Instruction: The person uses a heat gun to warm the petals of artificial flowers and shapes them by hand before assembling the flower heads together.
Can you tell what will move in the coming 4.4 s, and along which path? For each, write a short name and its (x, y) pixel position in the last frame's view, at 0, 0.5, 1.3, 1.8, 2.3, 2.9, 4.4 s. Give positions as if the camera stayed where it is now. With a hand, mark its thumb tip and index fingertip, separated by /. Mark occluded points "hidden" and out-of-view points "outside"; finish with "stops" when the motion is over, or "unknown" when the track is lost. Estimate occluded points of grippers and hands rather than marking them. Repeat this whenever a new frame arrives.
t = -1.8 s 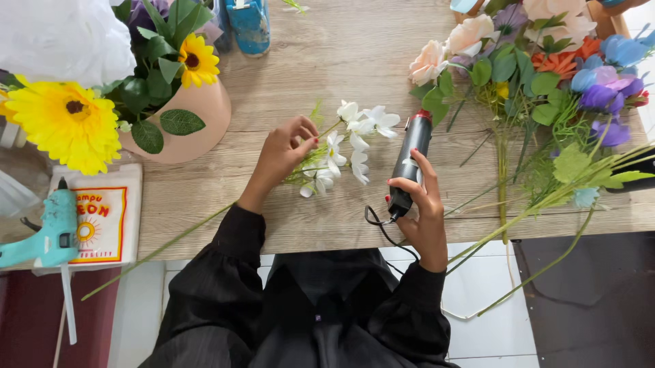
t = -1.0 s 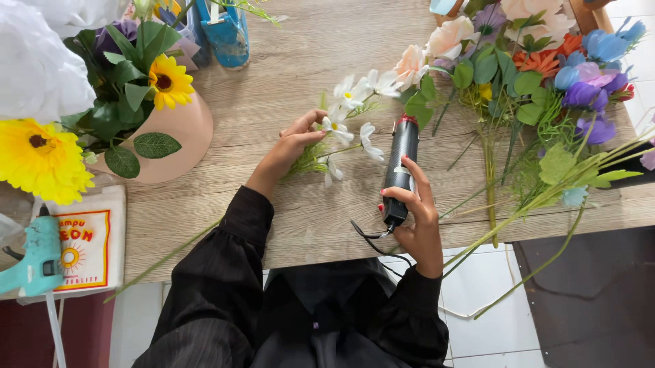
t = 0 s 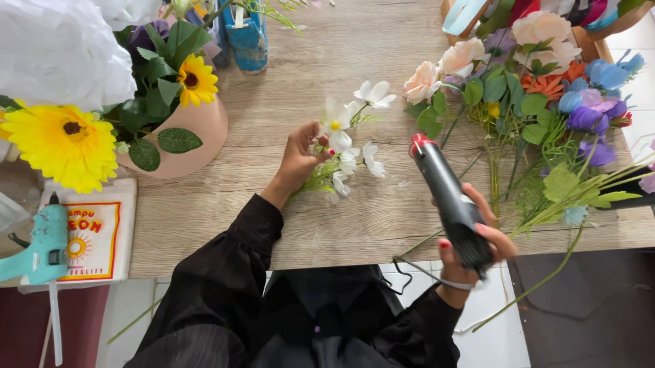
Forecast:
black heat gun with red nozzle: (449, 202) (445, 247) (435, 244) (430, 245) (427, 209) (412, 186) (376, 178)
white artificial flower sprig with long green stem: (339, 148) (335, 149) (340, 153) (342, 154) (334, 143) (335, 143) (330, 125)
left hand: (337, 153)/(324, 144) (329, 150)/(313, 148) (336, 154)/(323, 156) (338, 154)/(324, 157) (326, 147)/(313, 143) (326, 147)/(312, 144) (327, 83)/(327, 108)
right hand: (435, 240)/(483, 227) (494, 325)/(472, 247) (463, 313)/(504, 291) (448, 305)/(486, 288) (425, 252)/(463, 239) (394, 213)/(429, 206) (345, 106)/(346, 111)

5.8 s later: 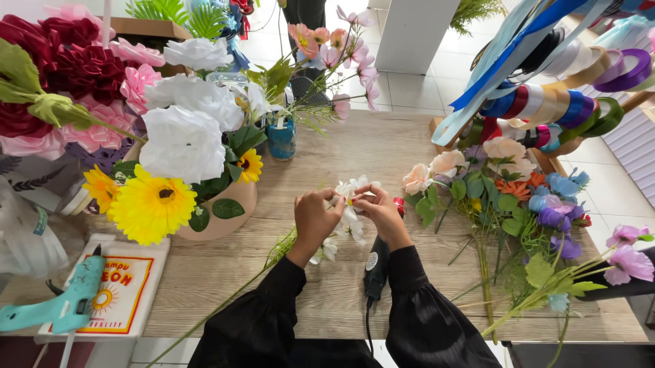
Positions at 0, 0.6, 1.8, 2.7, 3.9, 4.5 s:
white artificial flower sprig with long green stem: (340, 220) (343, 221) (340, 225) (337, 229) (347, 242) (353, 238)
right hand: (352, 202)/(354, 192) (351, 207)/(353, 190) (349, 210)/(354, 185) (350, 220)/(351, 188) (357, 215)/(358, 215) (358, 214)/(363, 210)

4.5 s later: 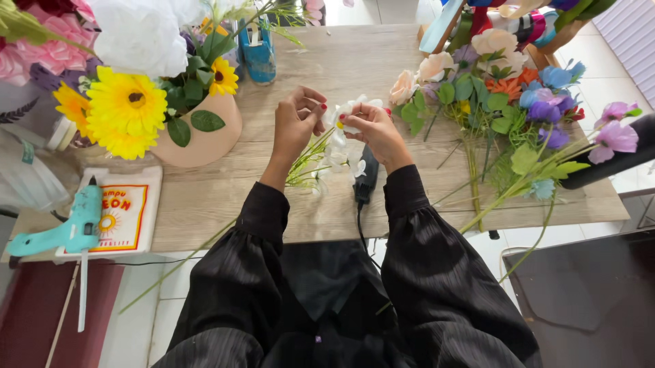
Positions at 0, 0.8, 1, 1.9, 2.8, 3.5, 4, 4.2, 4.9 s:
white artificial flower sprig with long green stem: (339, 145) (333, 131) (335, 128) (342, 131) (345, 133) (348, 140) stops
left hand: (325, 105)/(325, 100) (321, 109)/(323, 91) (315, 112)/(320, 91) (335, 107)/(332, 111) (338, 114)/(336, 106) (344, 131)/(339, 108) (338, 126)/(344, 124) (354, 131)/(349, 117) (348, 129)/(344, 106)
right hand: (341, 119)/(346, 115) (341, 107)/(343, 96) (343, 105)/(344, 95) (341, 108)/(345, 107) (339, 109)/(340, 110) (340, 124)/(347, 123) (353, 123)/(345, 109) (350, 126)/(347, 110) (348, 128)/(343, 99)

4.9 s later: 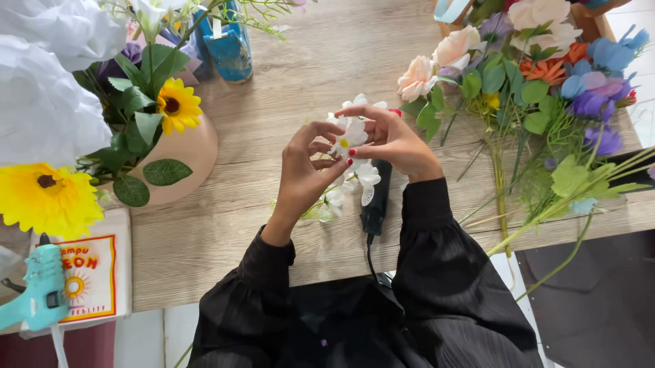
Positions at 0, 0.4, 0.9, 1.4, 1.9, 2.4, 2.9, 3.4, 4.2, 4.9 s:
white artificial flower sprig with long green stem: (348, 169) (347, 171) (348, 173) (347, 173) (347, 172) (348, 173) (349, 175) (343, 174) (332, 158) (335, 149)
left hand: (349, 159)/(342, 130) (343, 163)/(338, 133) (354, 149)/(330, 129) (337, 159)/(331, 132) (338, 159)/(329, 129) (338, 161)/(331, 131) (340, 170)/(334, 134) (332, 167)/(328, 129) (322, 157)/(326, 152) (328, 148)/(331, 144)
right hand: (348, 154)/(339, 115) (347, 164)/(335, 120) (348, 153)/(335, 119) (336, 146)/(331, 141) (336, 149)/(339, 146) (337, 148)/(336, 135) (340, 153)/(338, 144) (348, 152)/(333, 124) (360, 143)/(345, 101) (365, 115)/(359, 104)

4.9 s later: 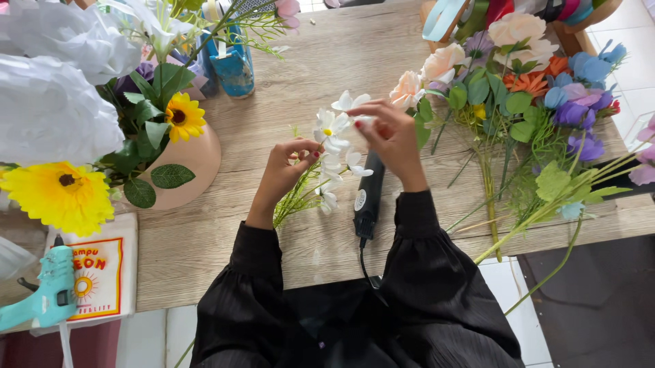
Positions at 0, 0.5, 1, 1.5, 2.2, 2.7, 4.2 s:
black heat gun with red nozzle: (372, 182) (370, 188) (396, 221) (434, 222) (433, 238) (410, 227) (355, 205)
white artificial flower sprig with long green stem: (330, 155) (320, 148) (320, 147) (319, 165) (328, 174) stops
left hand: (323, 155)/(326, 151) (311, 146)/(315, 139) (311, 142)/(313, 137) (317, 163)/(311, 151) (317, 170)/(315, 169) (317, 168)/(314, 167) (323, 169)/(321, 165)
right hand: (355, 122)/(349, 112) (388, 224)/(345, 205) (387, 239)/(403, 219) (477, 265)/(496, 230) (503, 286)/(501, 252) (410, 245)/(436, 223) (316, 171)/(322, 148)

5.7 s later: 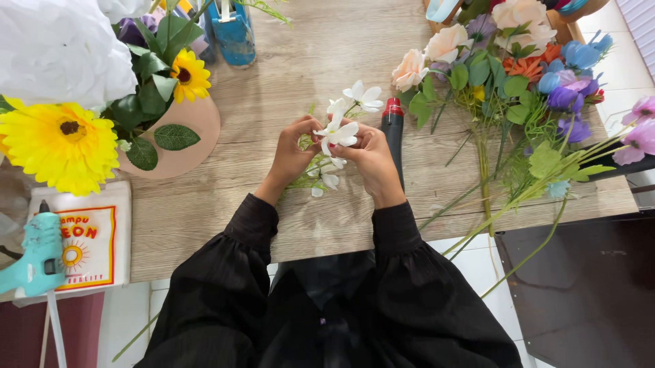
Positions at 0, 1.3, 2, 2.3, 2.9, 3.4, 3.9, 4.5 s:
black heat gun with red nozzle: (394, 153) (394, 153) (394, 153) (394, 153) (393, 154) (434, 153) (490, 114) (422, 153)
left hand: (329, 144)/(322, 144) (323, 146)/(323, 141) (325, 147)/(326, 144) (324, 143)/(325, 130) (327, 138)/(324, 129) (316, 137)/(320, 123) (317, 137)/(320, 123) (321, 139)/(321, 132)
right hand: (324, 147)/(331, 119) (331, 128)/(333, 116) (341, 126)/(348, 103) (410, 145)/(399, 120) (401, 194)/(374, 161) (401, 201)/(427, 153) (437, 166)/(470, 144) (504, 197)/(489, 171)

